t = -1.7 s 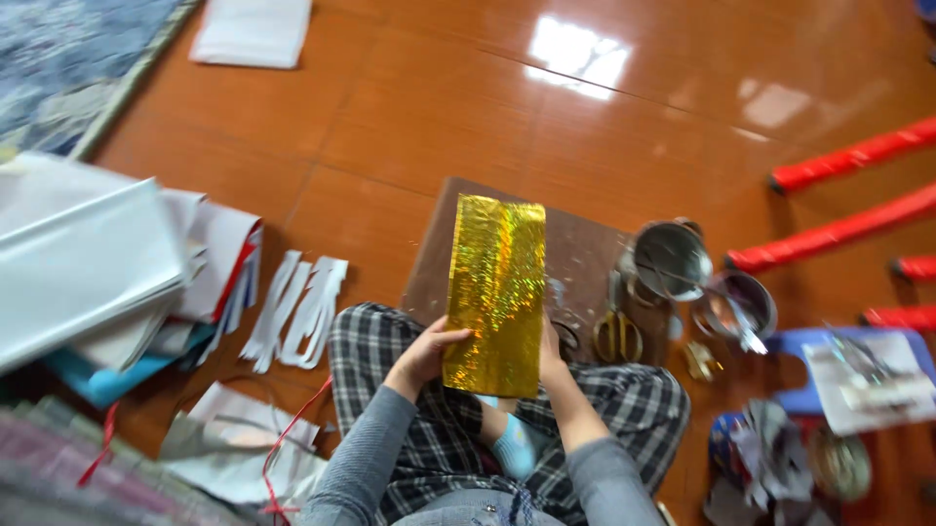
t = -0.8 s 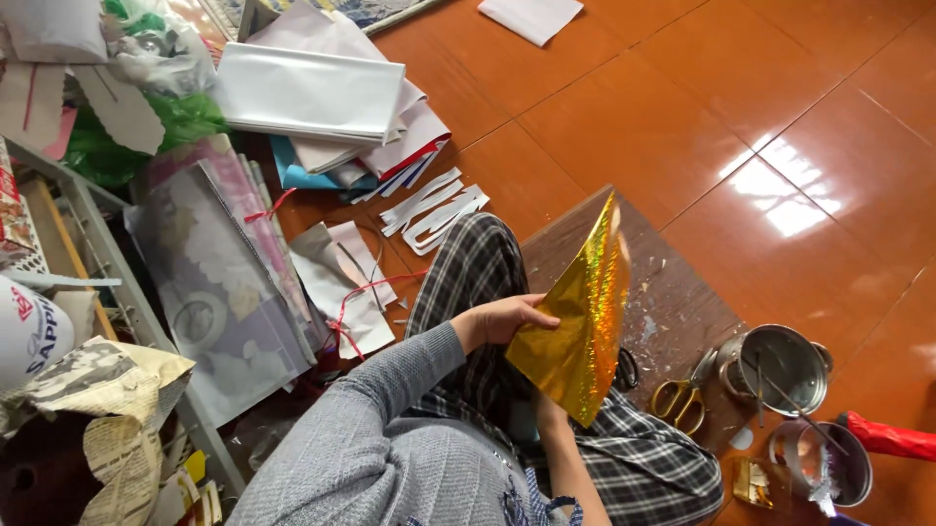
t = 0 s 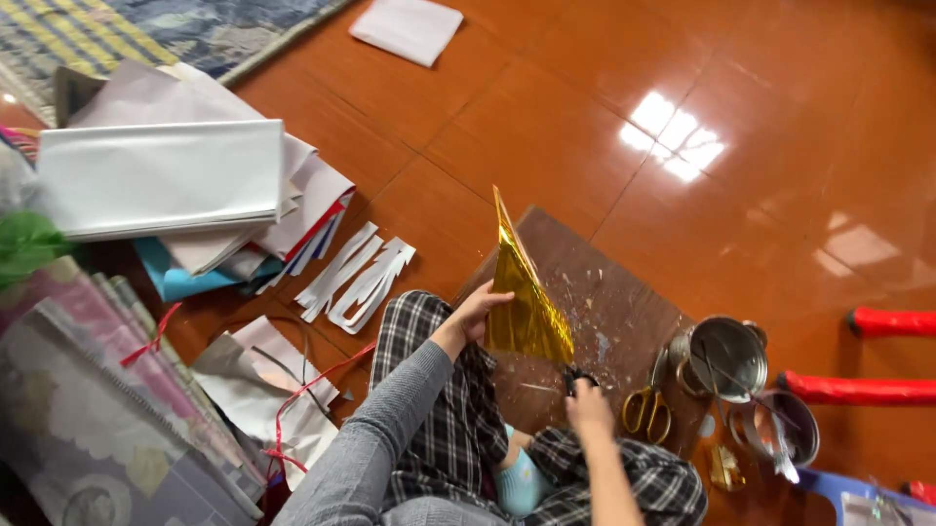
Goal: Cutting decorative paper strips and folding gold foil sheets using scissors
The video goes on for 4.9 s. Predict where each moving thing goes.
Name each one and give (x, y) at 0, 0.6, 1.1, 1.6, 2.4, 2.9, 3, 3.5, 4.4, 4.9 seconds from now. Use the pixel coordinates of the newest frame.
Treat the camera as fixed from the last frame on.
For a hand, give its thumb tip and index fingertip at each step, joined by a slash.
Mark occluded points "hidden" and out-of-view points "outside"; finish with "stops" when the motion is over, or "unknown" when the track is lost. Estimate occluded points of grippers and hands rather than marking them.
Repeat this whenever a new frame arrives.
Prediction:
gold holographic foil sheet: (522, 297) (567, 270) (546, 281) (540, 277) (547, 288) (542, 296) (541, 295) (547, 302) (563, 305) (568, 308)
black-handled scissors: (575, 377) (561, 380) (577, 353) (574, 367) (549, 364) (548, 363) (545, 366) (547, 362) (557, 352) (564, 345)
left hand: (515, 297)/(519, 283) (552, 284)/(549, 269) (530, 299)/(519, 285) (527, 313)/(512, 298) (533, 312)/(519, 285) (527, 318)/(513, 286) (522, 318)/(510, 287) (524, 332)/(516, 301) (537, 340)/(529, 297) (538, 344)/(533, 293)
right hand: (568, 401)/(575, 387) (575, 392)/(581, 386) (535, 362)/(541, 343) (560, 383)/(579, 372) (538, 382)/(533, 369) (532, 381)/(533, 368) (529, 378)/(532, 370) (539, 362)/(530, 363) (547, 344)/(541, 361) (557, 340)/(561, 346)

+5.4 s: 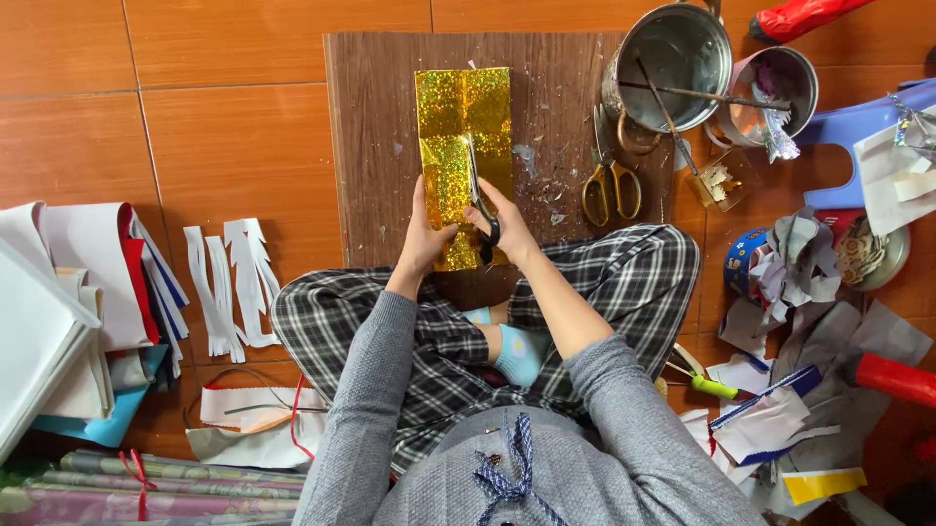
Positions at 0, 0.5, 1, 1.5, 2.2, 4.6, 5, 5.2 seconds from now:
gold holographic foil sheet: (465, 161) (467, 171) (463, 191) (439, 177) (440, 174) (227, 463) (403, 438) (444, 498)
black-handled scissors: (478, 200) (481, 186) (484, 152) (503, 143) (557, 171) stops
left hand: (454, 226)/(415, 174) (456, 235)/(420, 180) (467, 245)/(434, 192) (450, 229)/(416, 186) (454, 242)/(419, 202) (253, 513)/(251, 493) (412, 493)/(415, 495) (421, 516)/(414, 519)
right hand: (459, 208)/(475, 178) (462, 187)/(477, 160) (459, 163)/(480, 140) (483, 150)/(502, 118) (514, 218)/(508, 210) unknown

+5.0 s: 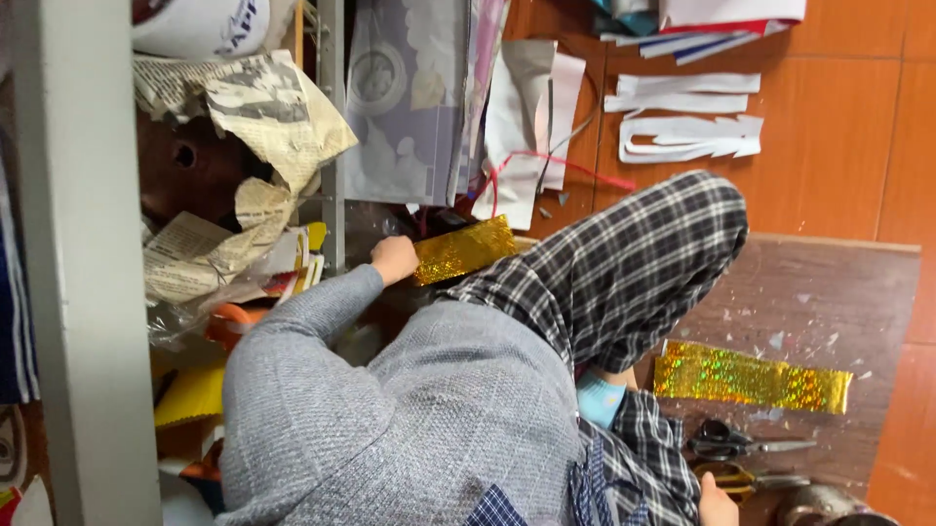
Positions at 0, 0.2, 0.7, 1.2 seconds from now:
gold holographic foil sheet: (462, 251) (394, 287) (363, 293) hidden
left hand: (407, 257)/(400, 257) (381, 263)/(370, 252) (314, 355)/(306, 345) (396, 263)/(395, 252)

